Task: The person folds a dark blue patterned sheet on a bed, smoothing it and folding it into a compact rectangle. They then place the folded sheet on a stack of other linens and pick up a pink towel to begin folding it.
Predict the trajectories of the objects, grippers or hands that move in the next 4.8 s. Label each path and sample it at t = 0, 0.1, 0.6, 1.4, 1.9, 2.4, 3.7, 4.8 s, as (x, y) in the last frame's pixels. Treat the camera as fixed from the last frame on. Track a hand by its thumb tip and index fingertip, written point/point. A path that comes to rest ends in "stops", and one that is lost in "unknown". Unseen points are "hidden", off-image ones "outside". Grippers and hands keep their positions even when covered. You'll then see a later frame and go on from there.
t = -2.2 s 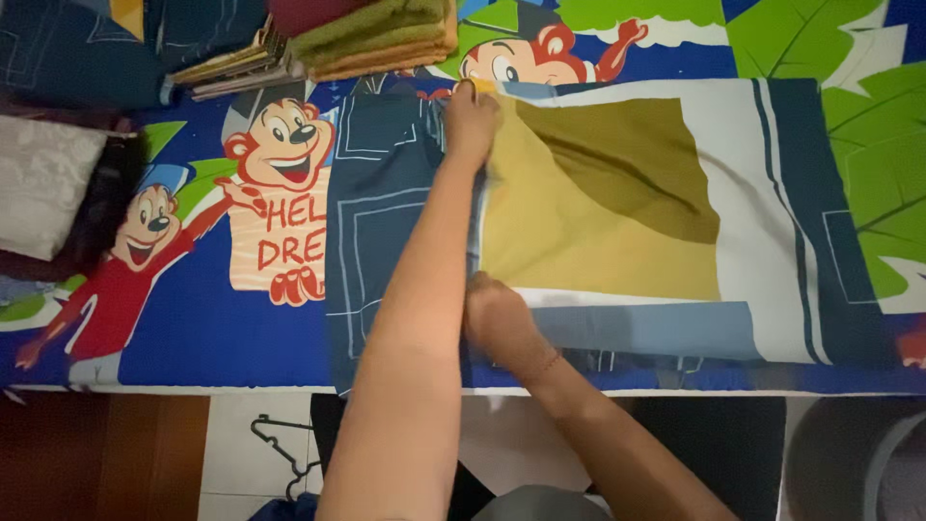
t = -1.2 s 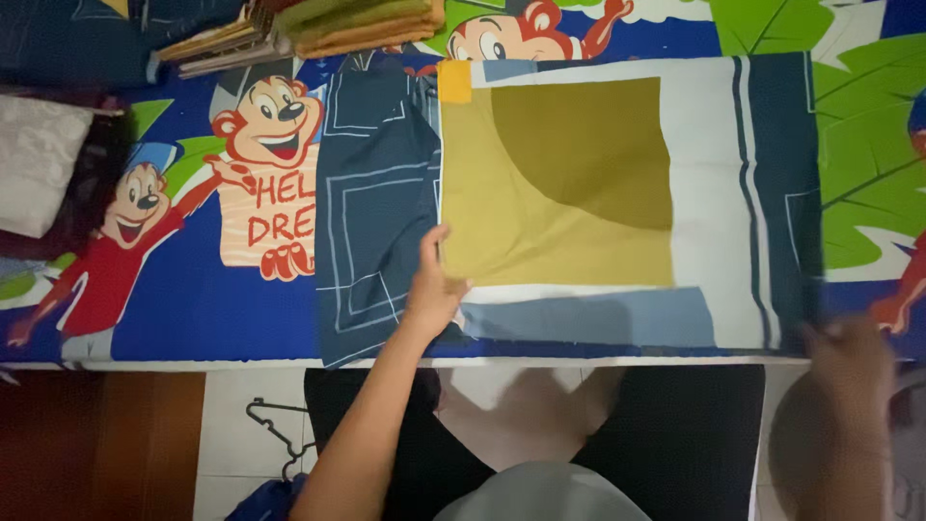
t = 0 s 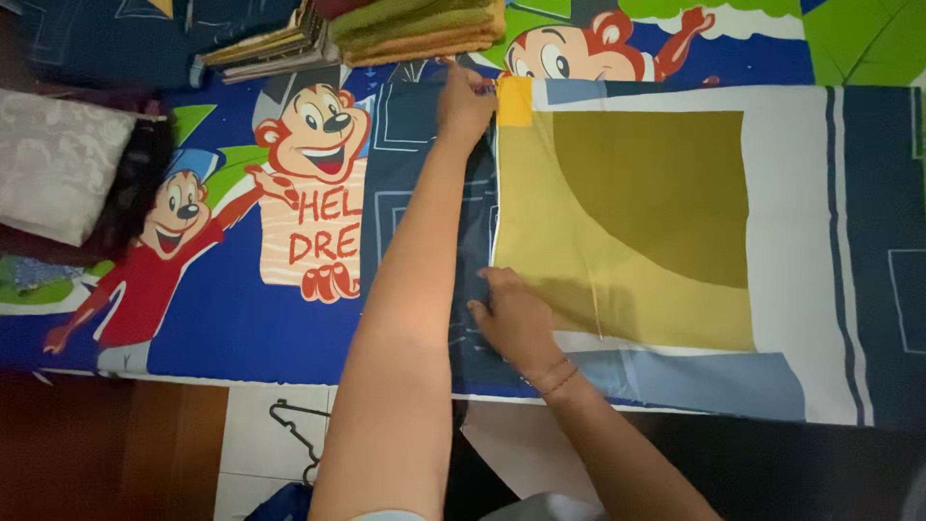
dark blue sheet with yellow and white geometric pattern: (644, 243) (648, 244) (640, 243) (618, 241) (637, 241) (646, 248) (628, 235) (615, 224)
left hand: (495, 94)/(477, 79) (487, 86)/(478, 77) (482, 70)/(485, 52) (481, 192)/(480, 175) (501, 165)/(500, 159) (510, 76)/(499, 66) (573, 141)/(537, 93) (680, 89)/(712, 26)
right hand: (473, 303)/(484, 270) (474, 302)/(488, 265) (483, 327)/(470, 293) (493, 372)/(499, 337) (510, 366)/(519, 346) (517, 400)/(517, 383) (683, 142)/(722, 90) (912, 67)/outside

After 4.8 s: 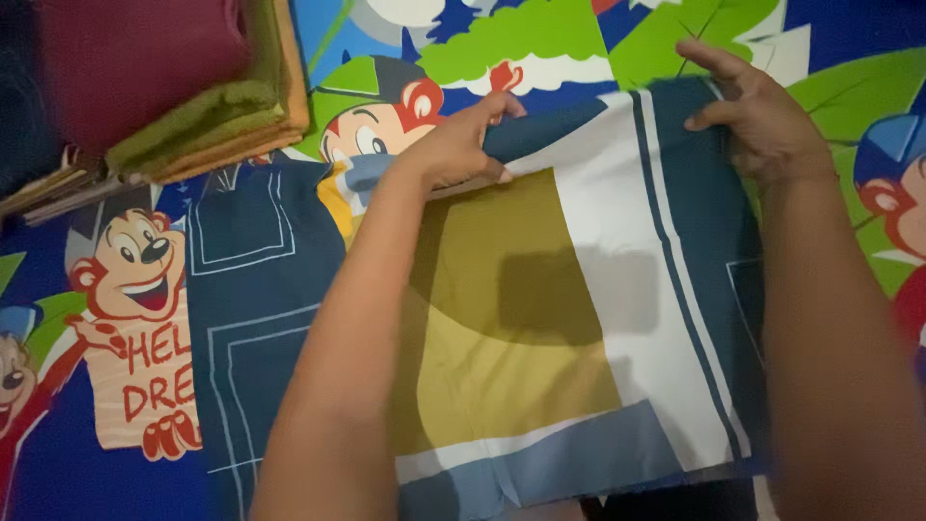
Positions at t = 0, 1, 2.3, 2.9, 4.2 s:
dark blue sheet with yellow and white geometric pattern: (477, 311) (476, 314) (509, 305) (513, 297) (468, 303)
left hand: (504, 173)/(518, 110) (460, 173)/(436, 131) (346, 172)/(338, 166) (384, 204)/(363, 163) (541, 156)/(520, 107)
right hand: (689, 131)/(689, 51) (590, 139)/(599, 94) (370, 230)/(356, 202) (562, 153)/(572, 108) (627, 122)/(648, 81)

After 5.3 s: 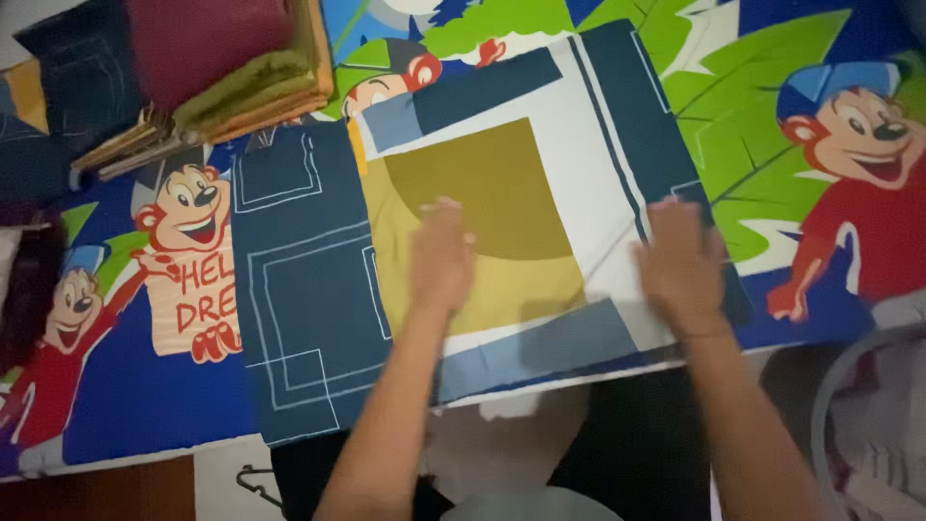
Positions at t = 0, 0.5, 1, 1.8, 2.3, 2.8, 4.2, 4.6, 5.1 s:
dark blue sheet with yellow and white geometric pattern: (475, 229) (465, 235) (463, 236) (497, 213) (483, 220) (473, 216) (482, 206) (478, 225) (445, 211)
left hand: (483, 237)/(466, 200) (590, 276)/(584, 228) (563, 234)/(548, 191) (563, 290)/(549, 244) (409, 343)/(393, 318) (390, 333)/(377, 318) (352, 153)/(353, 161) (357, 178)/(341, 145) (329, 208)/(299, 179)
right hand: (625, 248)/(645, 209) (737, 267)/(758, 283) (715, 281)/(740, 287) (587, 249)/(598, 208) (465, 297)/(465, 252) (399, 312)/(398, 283) (376, 261)/(368, 228) (427, 362)/(435, 355) (359, 253)/(343, 218)

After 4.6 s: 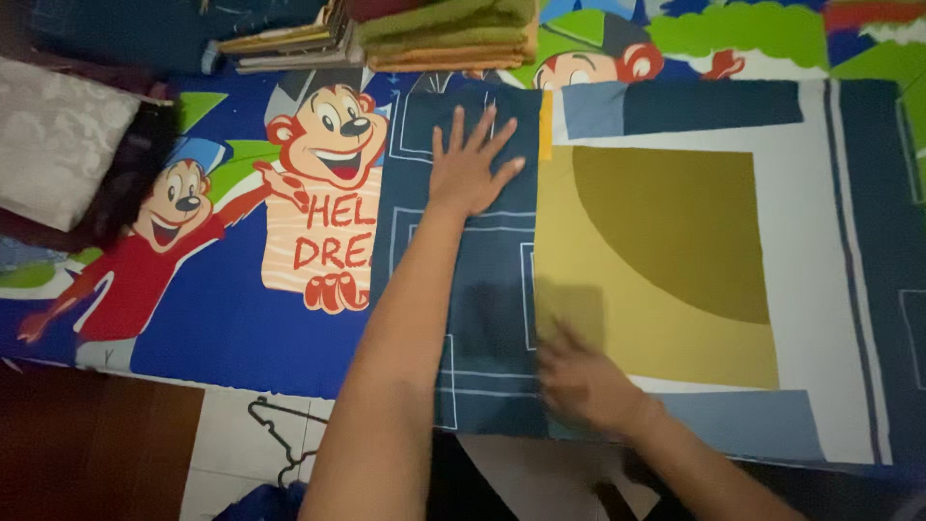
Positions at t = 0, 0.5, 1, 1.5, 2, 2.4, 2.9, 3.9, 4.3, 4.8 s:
dark blue sheet with yellow and white geometric pattern: (651, 260) (627, 235) (646, 249) (652, 243) (651, 234) (649, 235) (649, 239) (623, 252) (631, 253) (639, 242)
left hand: (521, 162)/(513, 119) (484, 186)/(464, 144) (470, 188)/(447, 148) (475, 122)/(452, 82) (476, 122)/(451, 79) (453, 139)/(417, 99) (517, 166)/(493, 125) (657, 108)/(637, 56) (676, 117)/(659, 67) (705, 184)/(691, 128)
right hand: (542, 384)/(548, 377) (509, 247)/(502, 203) (519, 205)/(523, 160) (554, 118)/(564, 74) (590, 92)/(590, 53) (689, 134)/(715, 94) (691, 127)/(726, 86) (856, 102)/(895, 67) (794, 108)/(825, 65) (766, 174)/(796, 134)

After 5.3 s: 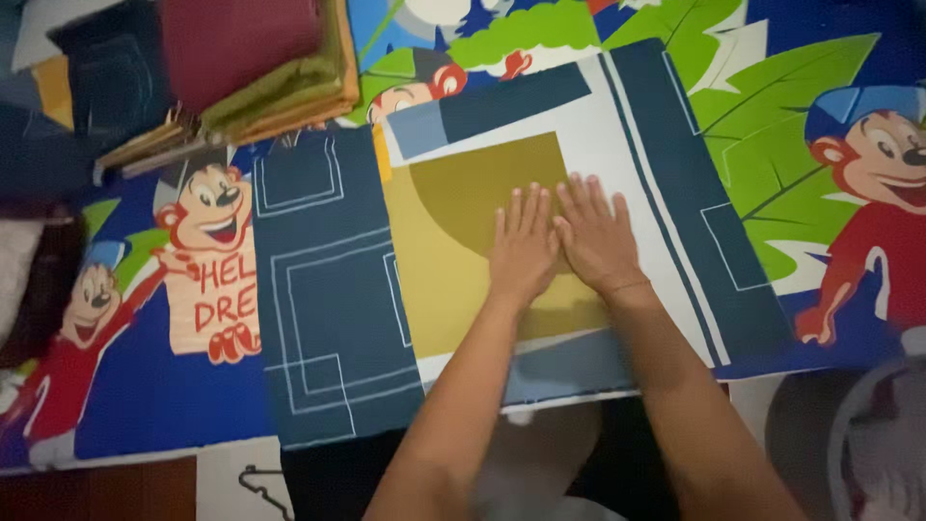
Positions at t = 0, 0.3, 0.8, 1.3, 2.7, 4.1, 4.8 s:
dark blue sheet with yellow and white geometric pattern: (499, 239) (502, 244) (497, 253) (495, 245) (498, 273) (503, 250) (517, 263)
left hand: (544, 227)/(523, 187) (465, 249)/(428, 220) (489, 295)/(465, 255) (593, 389)/(611, 343) (643, 271)/(624, 222) (501, 154)/(481, 117) (450, 170)/(408, 143)
right hand: (567, 217)/(578, 176) (649, 237)/(683, 198) (637, 272)/(664, 233) (687, 293)/(721, 253) (735, 295)/(749, 261) (633, 224)/(653, 192) (487, 177)/(489, 144)

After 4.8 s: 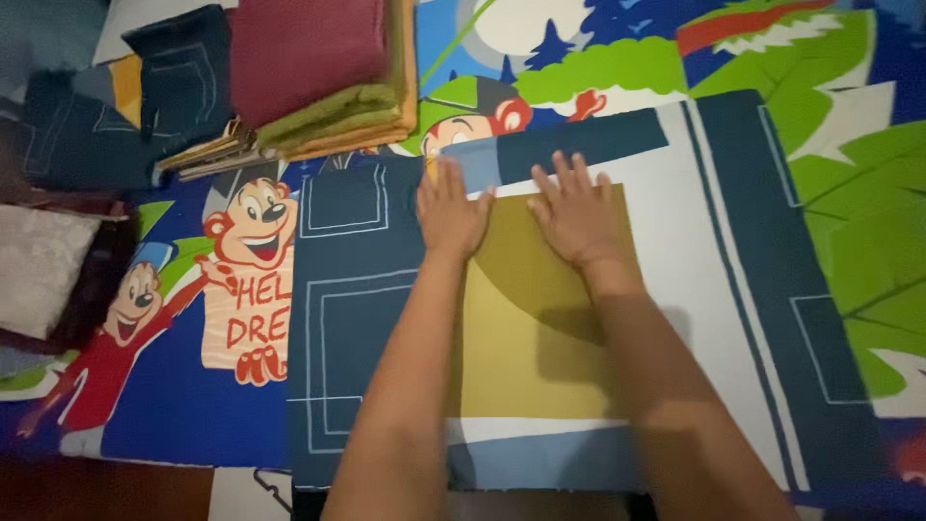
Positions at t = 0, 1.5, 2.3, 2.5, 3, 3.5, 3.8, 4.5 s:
dark blue sheet with yellow and white geometric pattern: (557, 297) (559, 283) (567, 280) (566, 279) (546, 273) (553, 285) (552, 289) (554, 269)
left hand: (494, 189)/(453, 156) (508, 168)/(484, 129) (548, 185)/(530, 149) (500, 195)/(452, 164) (557, 237)/(542, 198) (517, 273)/(488, 234) (536, 319)/(516, 274) (611, 452)/(623, 410)
right hand: (534, 202)/(540, 165) (592, 148)/(600, 105) (555, 179)/(565, 141) (602, 170)/(626, 129) (562, 212)/(579, 176) (671, 246)/(704, 208) (613, 298)/(628, 253) (714, 363)/(740, 324)

